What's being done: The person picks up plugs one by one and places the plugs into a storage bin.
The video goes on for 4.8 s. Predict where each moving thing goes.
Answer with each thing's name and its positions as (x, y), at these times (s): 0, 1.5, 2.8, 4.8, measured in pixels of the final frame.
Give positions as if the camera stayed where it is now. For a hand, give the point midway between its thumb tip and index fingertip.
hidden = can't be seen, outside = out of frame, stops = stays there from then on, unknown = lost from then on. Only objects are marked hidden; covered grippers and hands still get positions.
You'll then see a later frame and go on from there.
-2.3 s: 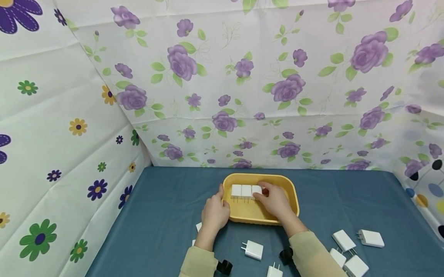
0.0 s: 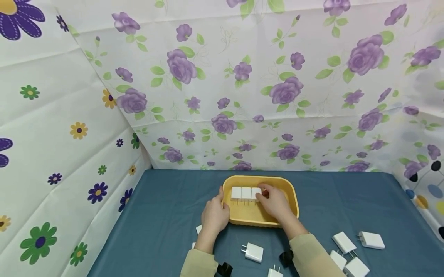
right hand: (254, 188) (299, 191) (361, 230) (357, 229)

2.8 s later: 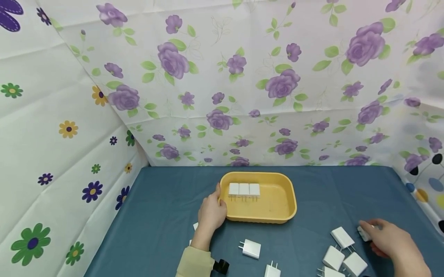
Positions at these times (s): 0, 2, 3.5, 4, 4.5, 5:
white plug adapter: (365, 232) (367, 228) hidden (369, 220) (346, 210) (303, 198)

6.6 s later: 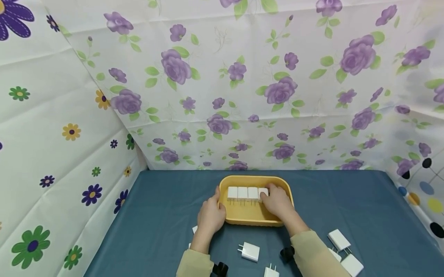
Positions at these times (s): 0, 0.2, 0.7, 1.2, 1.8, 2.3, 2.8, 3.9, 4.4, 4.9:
white plug adapter: (339, 240) (339, 240) (339, 240) (339, 240) (339, 240) (339, 240) (339, 240) (337, 235) (325, 212) (276, 199)
right hand: (260, 188) (261, 188) (261, 189) (261, 189) (264, 183) (282, 180) (316, 196) (326, 232) (314, 204) (269, 195)

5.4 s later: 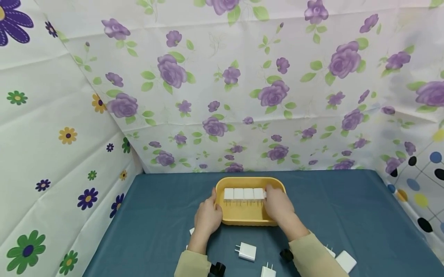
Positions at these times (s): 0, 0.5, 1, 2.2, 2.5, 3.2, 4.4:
right hand: (261, 193) (263, 190) (265, 189) (294, 191) (311, 201) (318, 220) (318, 241)

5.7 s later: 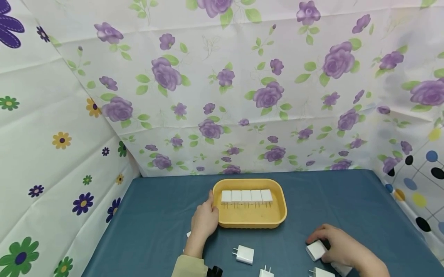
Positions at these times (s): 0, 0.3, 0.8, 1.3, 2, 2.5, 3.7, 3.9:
white plug adapter: (316, 249) (315, 249) (313, 243) (310, 233) (304, 223) (282, 216) (228, 209) (229, 210)
right hand: (311, 246) (308, 247) (304, 241) (301, 229) (293, 217) (273, 210) (222, 206) (223, 208)

